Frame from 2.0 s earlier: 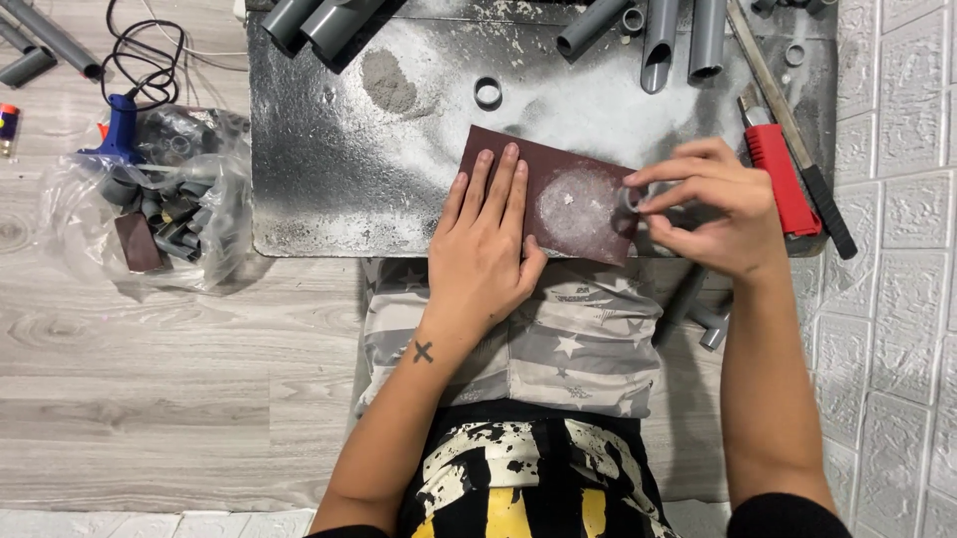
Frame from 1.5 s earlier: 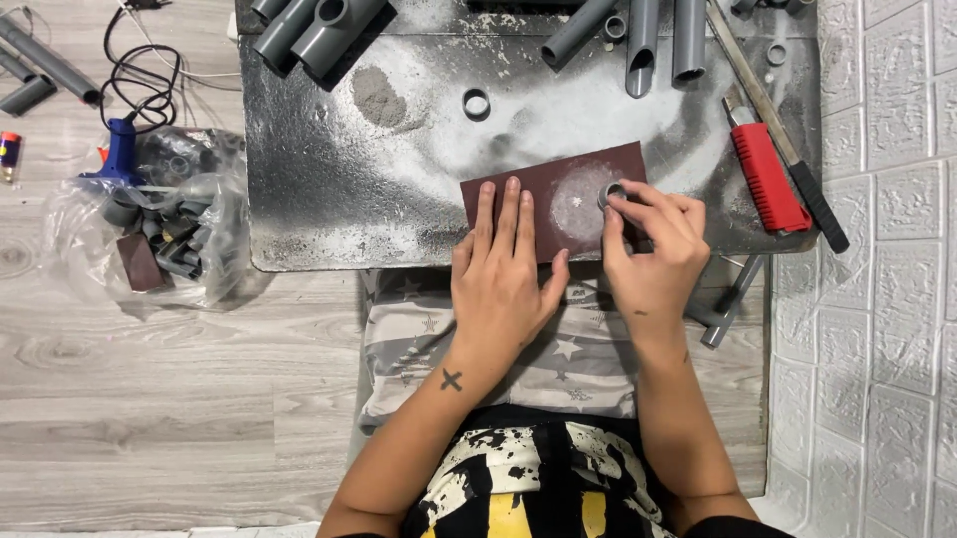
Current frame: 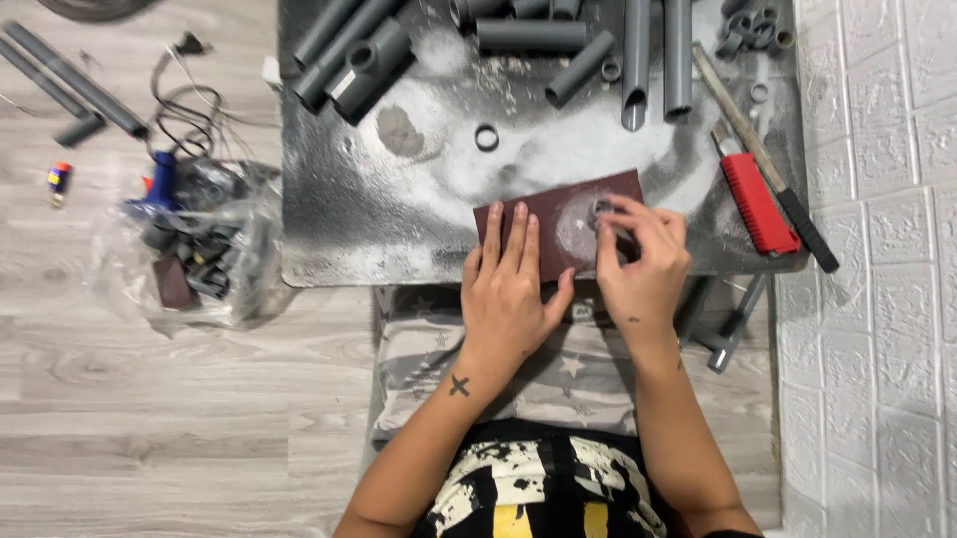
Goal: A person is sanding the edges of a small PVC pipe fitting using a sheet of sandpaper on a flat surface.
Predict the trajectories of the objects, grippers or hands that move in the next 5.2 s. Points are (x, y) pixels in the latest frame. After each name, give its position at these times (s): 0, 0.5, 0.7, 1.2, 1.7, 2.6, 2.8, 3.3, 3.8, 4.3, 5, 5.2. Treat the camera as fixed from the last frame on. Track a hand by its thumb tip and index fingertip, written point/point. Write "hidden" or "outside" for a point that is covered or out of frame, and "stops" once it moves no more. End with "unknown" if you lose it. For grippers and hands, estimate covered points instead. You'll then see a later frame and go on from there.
small gray PVC ring: (604, 209) (576, 206) (573, 205) (577, 217) (583, 213) (568, 218) (589, 211) (584, 222) (584, 222) (578, 215) (580, 217) (581, 233)
left hand: (569, 266)/(533, 217) (549, 257)/(512, 199) (558, 255)/(526, 188) (559, 269)/(531, 200) (554, 269)/(537, 200) (555, 259)/(537, 189) (553, 258)/(536, 189) (552, 256)/(535, 187) (558, 262)/(535, 191) (556, 268)/(535, 199) stops
right hand: (605, 222)/(600, 219) (574, 225)/(573, 205) (574, 228)/(569, 191) (582, 240)/(573, 204) (582, 223)/(582, 184) (567, 229)/(564, 193) (587, 222)/(588, 187) (580, 232)/(577, 213) (587, 240)/(581, 212) (579, 233)/(573, 207) (576, 236)/(577, 210) (586, 249)/(594, 219)

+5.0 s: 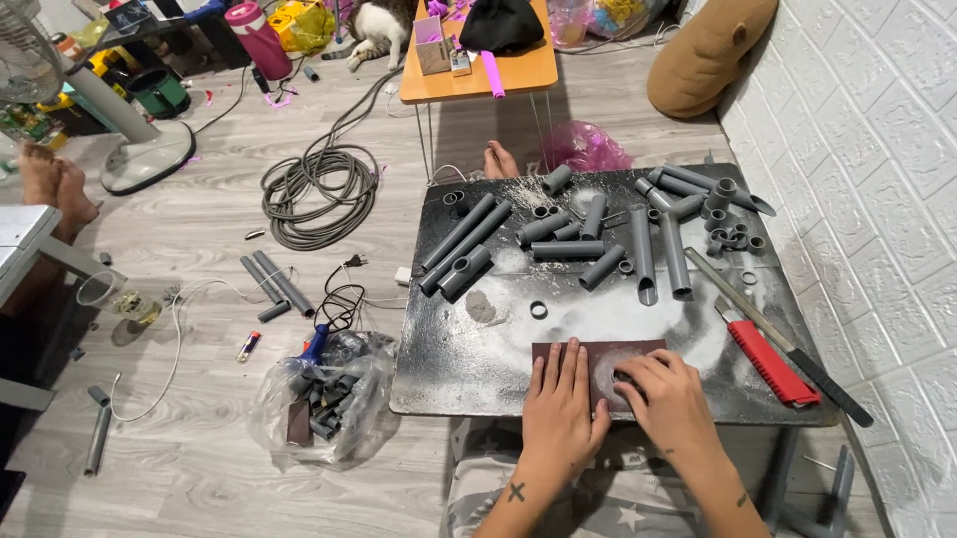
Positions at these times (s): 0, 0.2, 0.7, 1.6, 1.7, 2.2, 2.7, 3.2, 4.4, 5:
right hand: (621, 389)/(618, 368) (629, 396)/(630, 370) (634, 396)/(620, 380) (626, 397)/(612, 377) (622, 390)/(610, 374) (625, 390)/(610, 366) (628, 382)/(619, 339) (630, 392)/(624, 354) (617, 390)/(618, 363) (616, 389)/(613, 363)

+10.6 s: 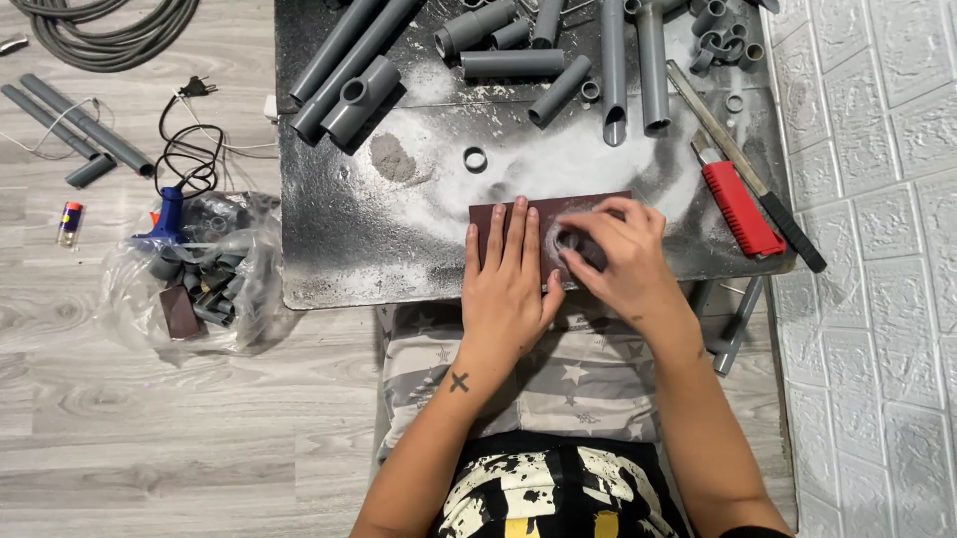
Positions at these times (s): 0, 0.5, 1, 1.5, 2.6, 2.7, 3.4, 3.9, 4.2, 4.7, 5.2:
left hand: (555, 274)/(534, 210) (555, 274)/(534, 211) (556, 277)/(534, 213) (555, 277)/(533, 215) (556, 277)/(533, 213) (557, 278)/(534, 215) (554, 275)/(532, 212) (496, 282)/(534, 233) (401, 340)/(420, 355) (376, 349)/(414, 373) (456, 356)/(469, 303)
right hand: (564, 249)/(560, 220) (560, 241)/(554, 213) (560, 246)/(555, 217) (562, 245)/(562, 214) (564, 265)/(560, 239) (559, 248)/(554, 226) (572, 262)/(572, 235) (590, 266)/(605, 259) (730, 324)/(709, 360) (730, 325)/(685, 339) (678, 389)/(627, 322)

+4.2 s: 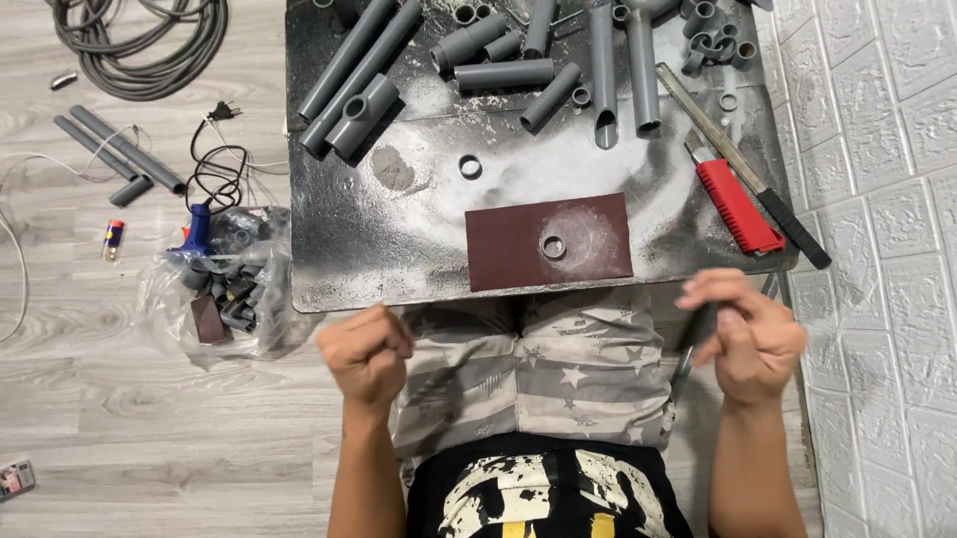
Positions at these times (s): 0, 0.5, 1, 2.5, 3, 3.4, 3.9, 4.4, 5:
small gray PVC ring: (553, 247) (553, 247) (553, 247) (555, 239) (552, 236) (556, 217) (551, 228) (549, 228) (566, 225)
left hand: (396, 341)/(414, 356) (368, 349)/(406, 373) (444, 357)/(455, 305) (542, 295)/(517, 230) (520, 269)/(516, 227) (559, 279)/(516, 227) stops
right hand: (718, 325)/(697, 361) (721, 326)/(678, 341) (662, 390)/(614, 323) (559, 249)/(545, 227) (552, 245)/(541, 231) (557, 227)/(545, 195) (551, 238)/(540, 201) (549, 240)/(539, 205) (565, 238)/(557, 203)

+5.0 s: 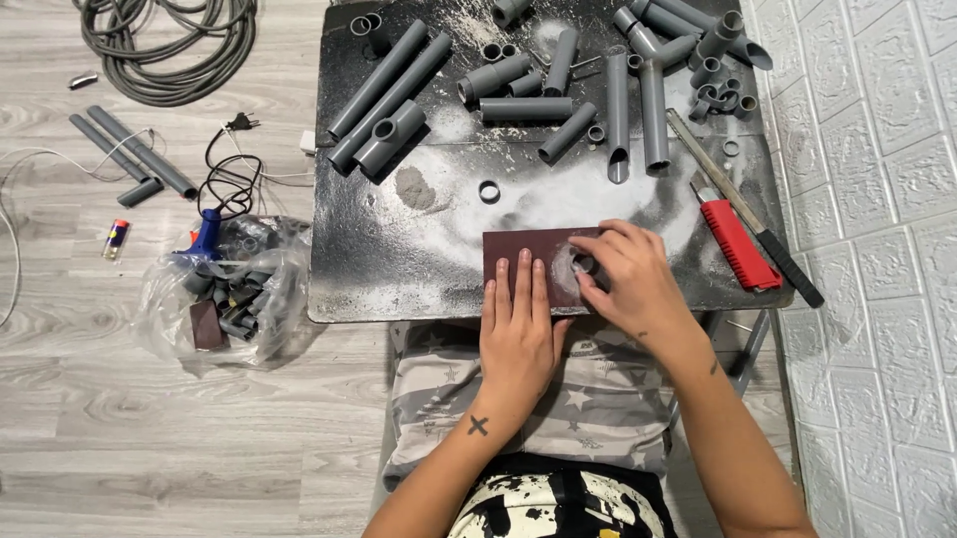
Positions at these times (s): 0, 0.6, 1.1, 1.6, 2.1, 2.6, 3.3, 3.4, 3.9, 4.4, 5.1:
small gray PVC ring: (583, 263) (584, 276) (573, 272) (575, 264) (587, 269) (588, 280) (577, 265) (588, 269) (586, 277) stops
right hand: (581, 275)/(576, 242) (585, 289)/(578, 257) (572, 284)/(565, 253) (571, 274)/(565, 243) (582, 285)/(575, 249) (584, 288)/(578, 260) (575, 277)/(569, 242) (582, 278)/(579, 246) (583, 290)/(575, 256) (575, 292)/(569, 273) (579, 288)/(574, 270)

